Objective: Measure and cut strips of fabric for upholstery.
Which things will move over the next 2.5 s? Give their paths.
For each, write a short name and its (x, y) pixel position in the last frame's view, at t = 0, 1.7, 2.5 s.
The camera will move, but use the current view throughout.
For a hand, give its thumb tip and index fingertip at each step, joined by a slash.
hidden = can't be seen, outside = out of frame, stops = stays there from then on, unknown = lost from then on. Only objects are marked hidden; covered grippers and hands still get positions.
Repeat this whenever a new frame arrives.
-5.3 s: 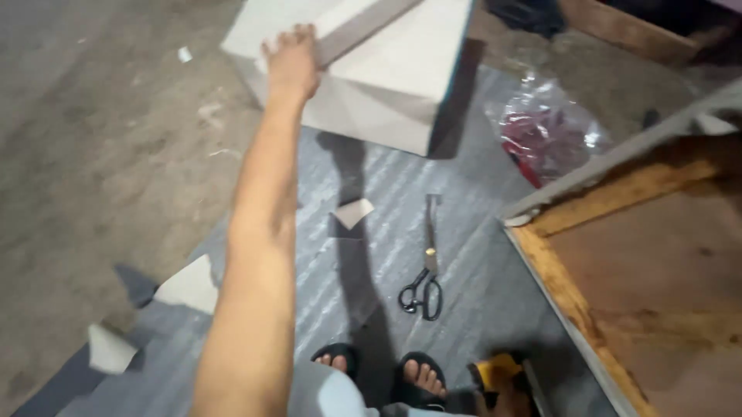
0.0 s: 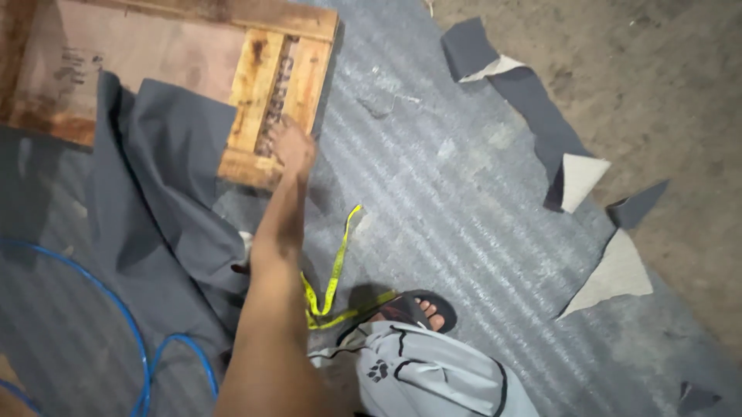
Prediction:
wooden panel with stenciled lettering: (162, 75) (353, 198) (381, 252)
long gray fabric strip: (533, 110) (533, 110) (517, 192)
left hand: (309, 134)/(279, 115) (418, 272)/(409, 235) (523, 317)/(512, 315)

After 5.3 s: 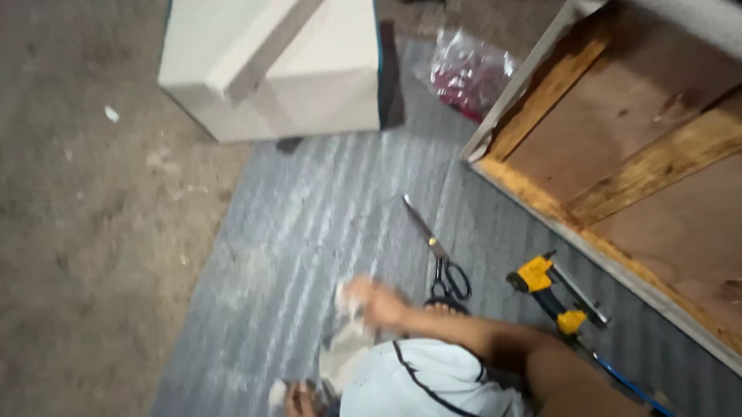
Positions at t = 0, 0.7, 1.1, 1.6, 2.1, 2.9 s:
triangular beige and gray fabric scrap: (344, 342) (303, 350) (317, 340) (430, 212) hidden hidden
left hand: (296, 401)/(307, 401) (294, 416)/outside outside unknown
right hand: (362, 318)/(344, 297) (314, 328)/(290, 322) (285, 394)/(271, 396) (434, 193)/(425, 182) (445, 242)/(436, 230) (292, 220)/(283, 216)

